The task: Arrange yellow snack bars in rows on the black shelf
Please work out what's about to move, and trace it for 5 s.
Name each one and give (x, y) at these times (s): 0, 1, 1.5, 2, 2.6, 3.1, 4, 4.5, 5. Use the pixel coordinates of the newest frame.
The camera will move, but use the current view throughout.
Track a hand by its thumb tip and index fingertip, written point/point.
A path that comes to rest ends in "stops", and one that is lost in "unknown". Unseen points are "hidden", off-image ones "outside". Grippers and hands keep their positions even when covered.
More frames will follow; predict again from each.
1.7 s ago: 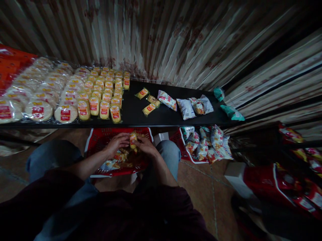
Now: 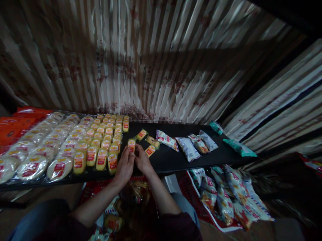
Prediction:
yellow snack bar with red label: (131, 146) (128, 130) (126, 129) (125, 129) (126, 129) (124, 132) stops
left hand: (132, 153)/(130, 146) (132, 138)/(131, 133) (131, 137)/(131, 132) (131, 136)/(132, 130) (132, 135)/(134, 130) (134, 142)/(133, 138) (122, 207)/(124, 205) (125, 211)/(124, 208) (122, 216)/(119, 211)
right hand: (131, 153)/(132, 145) (130, 135)/(130, 127) (129, 135)/(127, 130) (128, 135)/(125, 132) (128, 136)/(125, 132) (131, 142)/(127, 139) (129, 202)/(125, 195) (129, 198)/(129, 195) (131, 200)/(132, 197)

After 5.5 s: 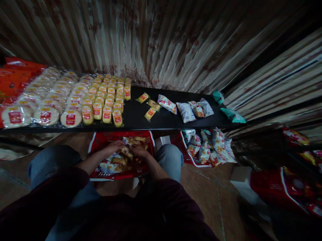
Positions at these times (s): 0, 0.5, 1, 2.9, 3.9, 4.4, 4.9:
yellow snack bar with red label: (127, 152) (126, 146) (125, 145) (130, 144) (129, 143) (134, 142) (138, 140)
left hand: (126, 147)/(125, 145) (125, 146)/(124, 142) (124, 143)/(122, 142) (128, 149)/(126, 148) (127, 148)/(130, 148) (133, 151)/(134, 147) (134, 149)/(135, 140)

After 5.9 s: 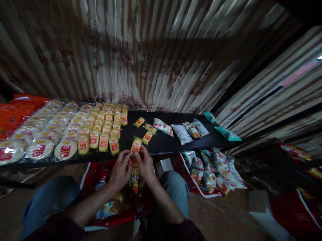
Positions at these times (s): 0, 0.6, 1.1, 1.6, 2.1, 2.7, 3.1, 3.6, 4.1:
yellow snack bar with red label: (136, 146) (133, 130) (129, 124) (125, 123) stops
left hand: (129, 163)/(134, 153) (130, 149)/(134, 137) (130, 141)/(130, 130) (131, 134)/(128, 127) (130, 133)/(128, 127) (131, 133)/(128, 127) (135, 138)/(132, 131) (121, 157)/(122, 143) (116, 152)/(113, 138)
right hand: (136, 152)/(137, 145) (134, 136)/(135, 131) (132, 129)/(132, 124) (128, 128)/(128, 122) (128, 127)/(127, 122) (131, 129)/(130, 123) (133, 130)/(130, 125) (128, 140)/(127, 135) (117, 132)/(120, 126)

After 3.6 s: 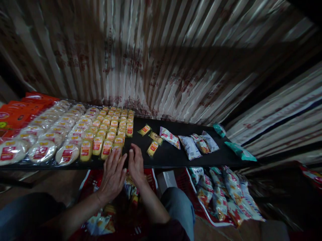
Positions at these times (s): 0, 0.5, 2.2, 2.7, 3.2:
left hand: (124, 169)/(126, 154) (118, 162)/(117, 146) (116, 208)/(123, 206) (112, 223)/(114, 217) (122, 189)/(123, 187)
right hand: (132, 150)/(131, 144) (122, 141)/(125, 133) (133, 185)/(131, 179) unknown

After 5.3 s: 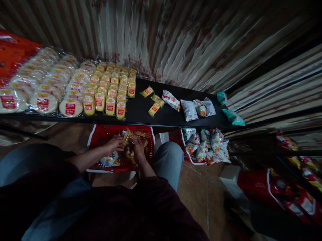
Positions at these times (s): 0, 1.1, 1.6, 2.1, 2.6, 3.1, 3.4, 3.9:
yellow snack bar with red label: (126, 139) (129, 136) (136, 139) (145, 129) (144, 113) (140, 100) (137, 98) (134, 97)
left hand: (127, 141)/(129, 140) (129, 142)/(127, 138) (133, 144)/(135, 139) (140, 134)/(142, 130) (138, 122)/(142, 112) (139, 112)/(141, 104) (140, 108)/(140, 101) (139, 107)/(138, 99)
right hand: (134, 137)/(132, 137) (131, 139)/(131, 137) (136, 140)/(136, 140) (145, 133)/(148, 130) (145, 115)/(146, 111) (141, 103)/(140, 98) (138, 101)/(139, 96) (136, 99)/(136, 94)

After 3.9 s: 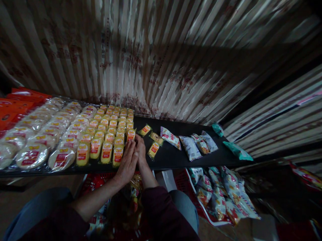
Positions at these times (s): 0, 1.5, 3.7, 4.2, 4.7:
left hand: (136, 153)/(135, 141) (137, 154)/(136, 142) (117, 209)/(123, 198) (116, 191)/(119, 184) (119, 192)/(118, 185)
right hand: (133, 140)/(133, 134) (135, 142)/(133, 137) (125, 207)/(117, 194) (127, 198)/(124, 188) (130, 191)/(131, 186)

